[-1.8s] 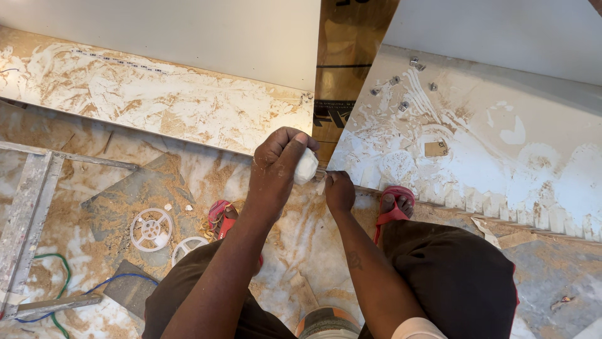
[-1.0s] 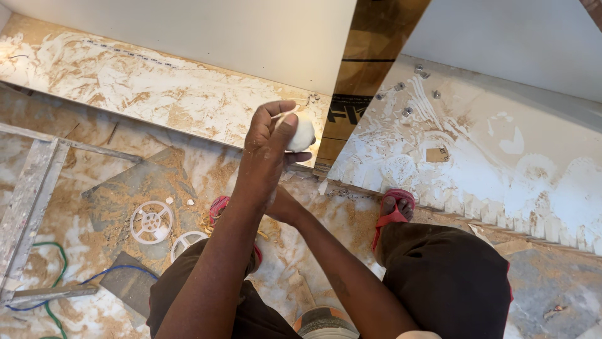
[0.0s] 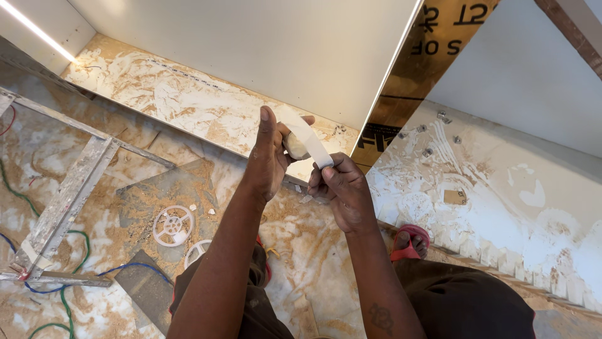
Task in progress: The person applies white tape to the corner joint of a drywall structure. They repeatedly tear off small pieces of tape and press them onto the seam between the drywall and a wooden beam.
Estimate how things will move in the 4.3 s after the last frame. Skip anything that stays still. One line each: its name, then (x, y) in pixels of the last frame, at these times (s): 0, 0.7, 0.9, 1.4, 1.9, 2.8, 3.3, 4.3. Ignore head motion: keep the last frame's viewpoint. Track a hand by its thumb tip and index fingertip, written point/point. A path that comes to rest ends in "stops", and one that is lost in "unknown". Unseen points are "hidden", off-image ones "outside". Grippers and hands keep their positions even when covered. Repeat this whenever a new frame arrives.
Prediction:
ball of white tape: (296, 144) (298, 138) (295, 138) (307, 150) (307, 151) (298, 147) (319, 163) (356, 180)
strip of white tape: (310, 141) (308, 153) (310, 153) hidden hidden (314, 166) hidden hidden
left hand: (259, 113)/(309, 121) (287, 122)/(304, 117) (288, 124)/(300, 116) (294, 124)/(307, 110) (292, 125)/(305, 122) (275, 124)/(290, 121) (304, 137)/(315, 132) (346, 168)/(348, 159)
right hand: (329, 169)/(323, 167) (326, 163)/(318, 171) (328, 162)/(321, 171) (324, 162)/(318, 165) (321, 166)/(318, 164) (324, 169)/(326, 160) (342, 168)/(338, 166) (357, 190)/(371, 163)

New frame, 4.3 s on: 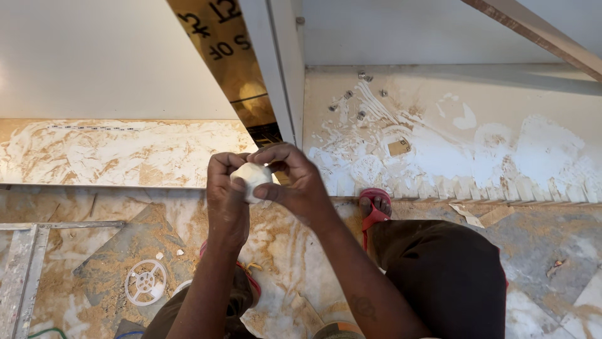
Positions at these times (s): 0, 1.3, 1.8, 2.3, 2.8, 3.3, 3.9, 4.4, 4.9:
ball of white tape: (251, 182) (297, 181) (289, 181) (280, 174) (279, 173) (277, 170) (271, 172) stops
left hand: (232, 176)/(241, 164) (290, 162)/(300, 166) (282, 162)/(293, 168) (271, 154)/(285, 161) (271, 153)/(284, 162) (267, 151)/(282, 160) (259, 148)/(276, 160) (257, 146)/(274, 159) (259, 151)/(276, 162)
right hand: (254, 192)/(261, 159) (303, 196)/(301, 188) (302, 189)/(302, 188) (303, 200)/(306, 200) (302, 195)/(301, 182) (302, 200)/(305, 199) (299, 206)/(300, 209) (297, 206)/(309, 203) (299, 201)/(302, 203)

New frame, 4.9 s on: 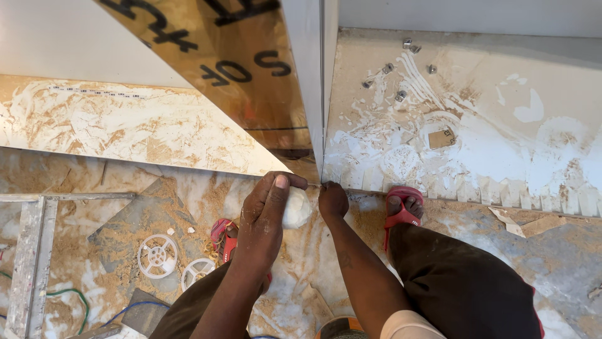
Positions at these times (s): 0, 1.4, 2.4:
ball of white tape: (294, 207) (261, 196) (284, 201)
left hand: (281, 179)/(303, 189) (252, 179)/(269, 171) (270, 196)/(284, 186)
right hand: (322, 187)/(325, 188) (295, 194)/(291, 199) (295, 199)/(310, 187)

